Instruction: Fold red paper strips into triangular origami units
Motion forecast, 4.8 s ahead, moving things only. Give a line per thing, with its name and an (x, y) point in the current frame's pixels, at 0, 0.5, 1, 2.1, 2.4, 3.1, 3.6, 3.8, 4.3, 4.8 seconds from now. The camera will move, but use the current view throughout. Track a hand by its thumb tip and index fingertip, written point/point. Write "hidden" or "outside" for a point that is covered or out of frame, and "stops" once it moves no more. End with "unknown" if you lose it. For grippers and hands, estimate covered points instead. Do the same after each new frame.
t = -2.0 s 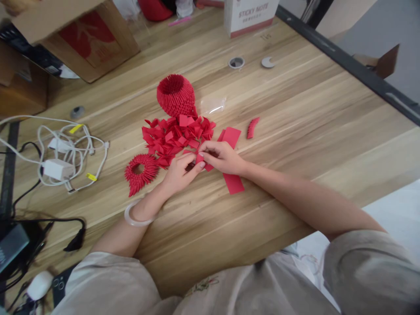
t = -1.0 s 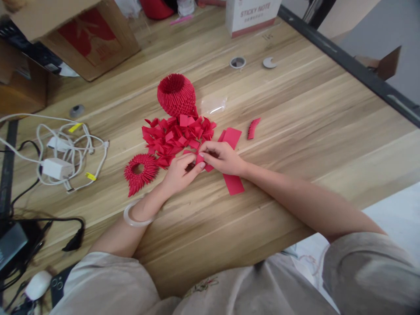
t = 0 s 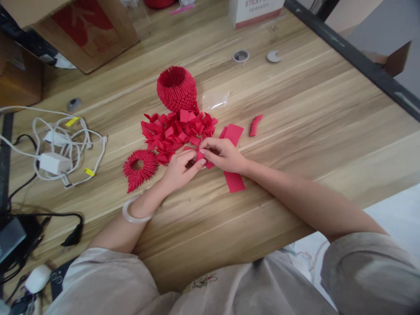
small red paper strip: (201, 156) (201, 156) (201, 156) (201, 155) (201, 155) (198, 153) (197, 150) (195, 150) (191, 155) (193, 155)
left hand: (205, 161)/(197, 168) (206, 161)/(197, 168) (206, 161)/(197, 168) (206, 161)/(194, 169) (206, 161)/(194, 169) (202, 158)/(195, 167) (198, 153)/(197, 150) (194, 150)/(196, 148) (186, 144)/(191, 158) (192, 148)/(192, 157)

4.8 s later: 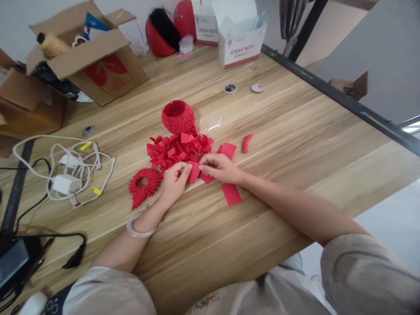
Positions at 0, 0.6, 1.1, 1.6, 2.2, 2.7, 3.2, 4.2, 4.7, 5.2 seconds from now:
small red paper strip: (194, 171) (193, 172) (193, 171) (196, 173) (198, 174) (202, 176) (205, 179) stops
left hand: (192, 166)/(192, 174) (190, 164)/(192, 174) (190, 165)/(194, 168) (198, 171)/(196, 171) (196, 168)/(196, 171) (201, 174)/(200, 172) (203, 176)/(200, 175) stops

